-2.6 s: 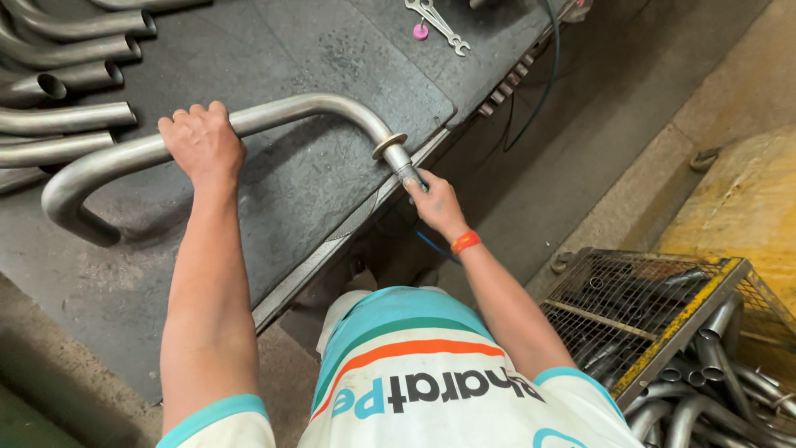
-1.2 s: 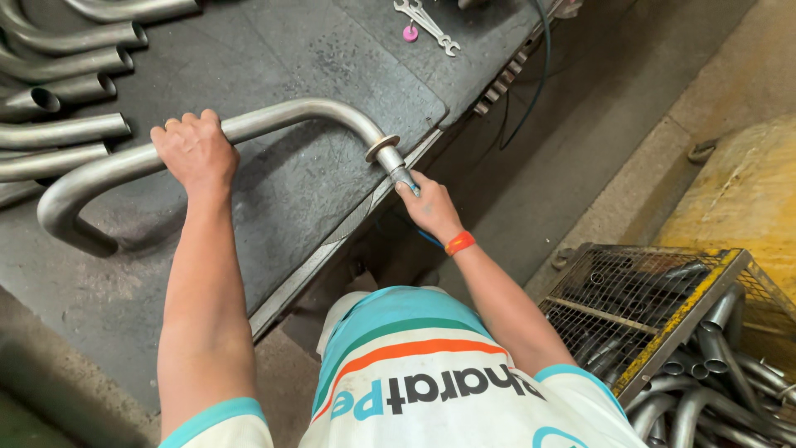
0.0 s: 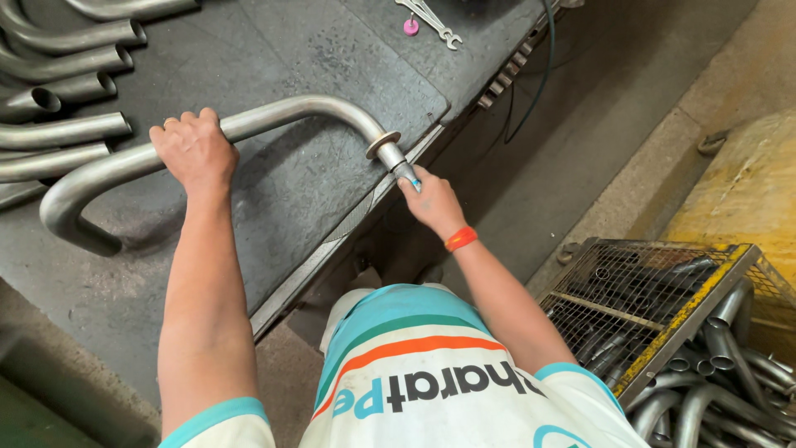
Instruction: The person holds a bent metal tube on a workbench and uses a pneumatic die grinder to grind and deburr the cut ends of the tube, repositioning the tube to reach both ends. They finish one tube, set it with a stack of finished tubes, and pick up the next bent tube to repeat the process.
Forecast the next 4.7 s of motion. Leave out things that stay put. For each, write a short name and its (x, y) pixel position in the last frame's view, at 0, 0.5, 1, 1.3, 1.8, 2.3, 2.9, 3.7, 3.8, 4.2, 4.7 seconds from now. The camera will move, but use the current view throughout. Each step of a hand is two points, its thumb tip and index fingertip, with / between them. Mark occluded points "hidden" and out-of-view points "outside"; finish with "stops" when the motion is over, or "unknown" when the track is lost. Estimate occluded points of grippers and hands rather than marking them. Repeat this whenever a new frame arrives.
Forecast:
bent steel tube with a flange: (231, 128) (231, 129) (231, 129) (230, 129) (193, 97) (98, 101) (211, 154) (222, 153) stops
pneumatic die grinder with pink stone: (408, 177) (405, 178) (405, 178) (412, 178) (469, 210) (490, 186) (414, 160) (443, 186) (449, 201) (441, 229) (434, 223)
left hand: (207, 137)/(210, 137) (205, 137)/(209, 138) (206, 138)/(210, 138) (205, 138)/(208, 138) (177, 127)/(161, 106) (141, 92)/(92, 80) (234, 145)/(237, 144) (224, 169)/(201, 151) (217, 165)/(201, 152) (213, 166)/(204, 155) (211, 167)/(204, 155)
right hand: (401, 181)/(408, 170) (398, 178)/(407, 173) (398, 177)/(406, 172) (408, 184)/(408, 178) (464, 218)/(463, 205) (470, 195)/(481, 178) (398, 176)/(423, 152) (428, 199)/(447, 173) (439, 212)/(455, 184) (437, 238)/(445, 207) (430, 231)/(436, 200)

